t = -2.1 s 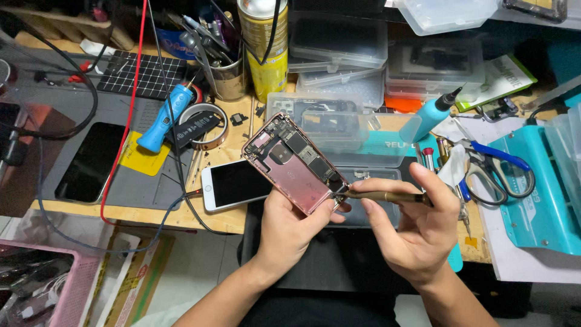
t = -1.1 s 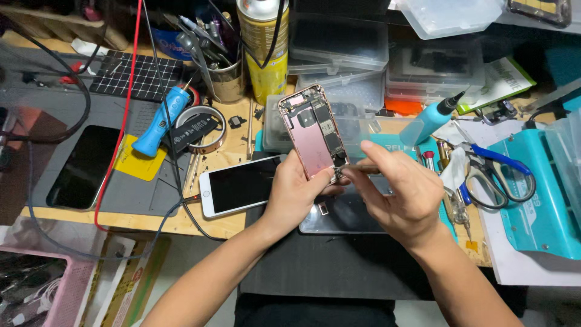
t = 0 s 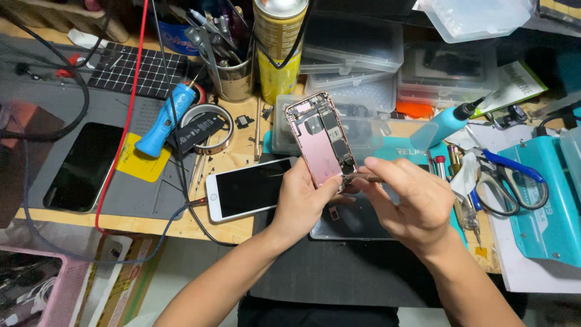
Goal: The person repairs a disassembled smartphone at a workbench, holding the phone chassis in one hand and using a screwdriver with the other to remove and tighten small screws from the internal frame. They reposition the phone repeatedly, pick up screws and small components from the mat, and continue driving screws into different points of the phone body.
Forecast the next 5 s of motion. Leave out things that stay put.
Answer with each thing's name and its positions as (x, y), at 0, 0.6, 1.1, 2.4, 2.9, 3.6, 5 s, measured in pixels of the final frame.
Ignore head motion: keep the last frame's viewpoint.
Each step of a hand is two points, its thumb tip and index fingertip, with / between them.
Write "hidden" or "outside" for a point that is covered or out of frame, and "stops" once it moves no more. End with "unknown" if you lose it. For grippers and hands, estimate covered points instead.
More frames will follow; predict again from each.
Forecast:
opened rose-gold phone chassis: (321, 143) (318, 145) (313, 144) (332, 185) (329, 194) (329, 195) (328, 184)
gold precision screwdriver: (370, 177) (367, 177) (362, 177) (376, 187) (372, 191) (381, 184) (378, 181)
left hand: (338, 176)/(340, 156) (332, 176)/(334, 157) (329, 172)/(330, 156) (342, 180)/(346, 174) (338, 178)/(341, 168) stops
right hand: (359, 177)/(369, 154) (353, 175)/(367, 154) (362, 183)/(361, 159) (356, 196)/(358, 195) (348, 206)/(355, 205) (358, 199)/(354, 184) (357, 192)/(354, 183)

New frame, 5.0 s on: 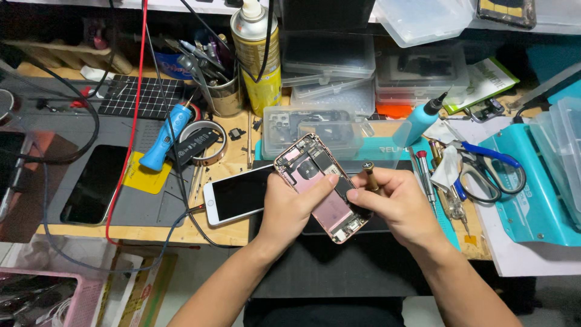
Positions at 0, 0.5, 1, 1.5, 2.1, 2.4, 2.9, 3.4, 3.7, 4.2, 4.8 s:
gold precision screwdriver: (372, 182) (375, 171) (374, 172) (374, 172) (378, 183) (405, 160) (412, 174) (409, 184) (404, 192) (401, 200) (417, 172)
left hand: (335, 178)/(333, 169) (329, 199)/(322, 149) (331, 206)/(321, 152) (332, 207)/(321, 153) (341, 213)/(319, 148) (329, 198)/(310, 140) (333, 196)/(319, 144) (335, 202)/(317, 145) stops
right hand: (353, 194)/(349, 186) (362, 179)/(351, 181) (352, 185)/(346, 181) (355, 178)/(348, 185) (360, 196)/(356, 188) (422, 140)/(391, 158) (386, 184)/(395, 171) (380, 191)/(388, 180) (376, 195)/(386, 184) (371, 196)/(381, 188) (397, 179)/(403, 168)

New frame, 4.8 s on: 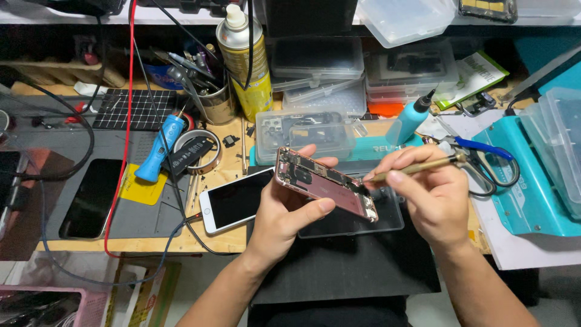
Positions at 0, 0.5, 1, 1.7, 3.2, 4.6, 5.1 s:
opened rose-gold phone chassis: (325, 184) (325, 189) (320, 193) (319, 192) (313, 189) (266, 178) (266, 172)
gold precision screwdriver: (413, 169) (407, 173) (415, 178) (392, 185) (366, 190) (396, 190) (377, 187)
left hand: (329, 205)/(313, 148) (327, 213)/(316, 150) (317, 220)/(314, 147) (312, 211)/(313, 145) (331, 192)/(328, 182) (278, 175)/(271, 168) (278, 170)/(270, 164)
right hand: (394, 177)/(399, 166) (427, 152)/(399, 167) (452, 159)/(409, 170) (422, 168)/(391, 176) (347, 198)/(359, 203) (385, 202)/(386, 178) (370, 205)/(380, 160)

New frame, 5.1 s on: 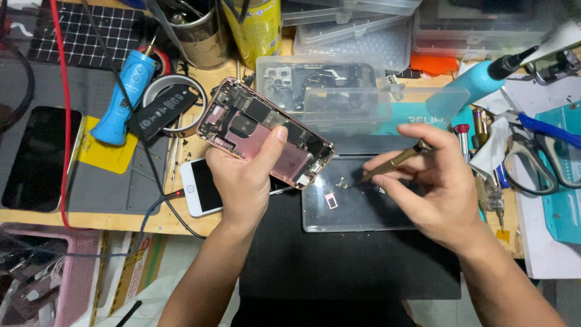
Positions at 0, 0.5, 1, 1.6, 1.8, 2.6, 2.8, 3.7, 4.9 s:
opened rose-gold phone chassis: (265, 134) (250, 129) (248, 131) (248, 133) (250, 133) (253, 133) (252, 132) (323, 176) (323, 176)
gold precision screwdriver: (394, 162) (362, 171) (358, 174) (353, 165) (358, 156) (349, 158) (349, 158) (423, 137) (404, 159)
left hand: (280, 133)/(271, 125) (263, 125)/(246, 118) (260, 128)/(241, 118) (258, 126)/(241, 117) (260, 126)/(243, 118) (264, 126)/(247, 118) (263, 126)/(246, 118) (336, 178)/(337, 143) (335, 175)/(331, 169)
right hand: (383, 180)/(405, 130) (359, 180)/(350, 181) (353, 175)/(355, 188) (350, 163)/(347, 178) (351, 164)/(349, 159) (340, 170)/(338, 158) (341, 171)/(340, 159) (424, 141)/(427, 128) (398, 166)/(408, 148)

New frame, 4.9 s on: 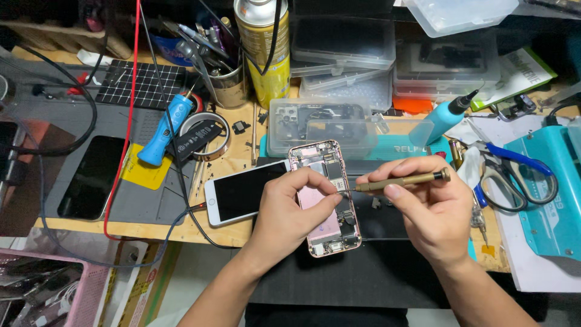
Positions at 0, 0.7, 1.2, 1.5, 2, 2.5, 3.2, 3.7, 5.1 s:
opened rose-gold phone chassis: (325, 199) (321, 196) (318, 197) (315, 194) (314, 194) (325, 196) (323, 195) (318, 194) (325, 187)
gold precision screwdriver: (396, 183) (392, 186) (397, 186) (394, 196) (389, 197) (364, 197) (375, 187) (366, 184) (373, 180)
left hand: (336, 198)/(332, 193) (335, 198)/(329, 191) (331, 196)/(325, 180) (328, 193)/(319, 174) (330, 195)/(321, 175) (338, 195)/(330, 176) (336, 193)/(329, 174) (331, 191)/(322, 175) (336, 187)/(333, 164)
right hand: (391, 189)/(399, 172) (384, 194)/(393, 178) (388, 192)/(397, 176) (378, 202)/(393, 185) (373, 202)/(385, 187) (348, 196)/(367, 177) (357, 190)/(372, 158) (357, 194)/(360, 159) (349, 190)/(343, 184)

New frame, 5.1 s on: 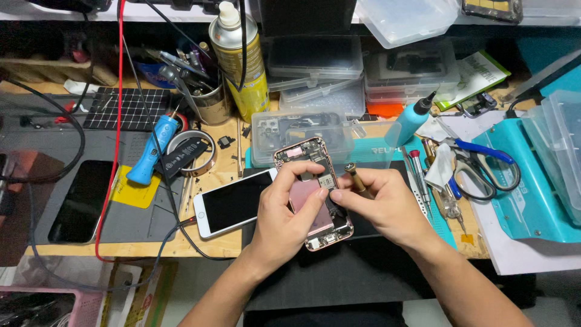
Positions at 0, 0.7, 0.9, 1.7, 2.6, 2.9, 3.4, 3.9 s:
opened rose-gold phone chassis: (313, 193) (331, 203) (331, 204) (337, 219) (332, 222) (333, 220) (320, 218) (325, 222)
gold precision screwdriver: (359, 183) (368, 177) (370, 178) (375, 177) (381, 178) (389, 173) (390, 187) (379, 217)
left hand: (324, 192)/(318, 171) (324, 198)/(304, 145) (326, 198)/(308, 146) (332, 212)/(328, 167) (326, 197)/(328, 192) (328, 192)/(331, 187) (316, 180)/(324, 177) (324, 188)/(334, 184)
right hand: (337, 195)/(331, 189) (344, 186)/(343, 186) (345, 187)/(344, 187) (351, 187)/(352, 185) (349, 189)/(350, 174) (375, 160)/(359, 156) (380, 185)/(371, 183) (351, 203)/(363, 197)

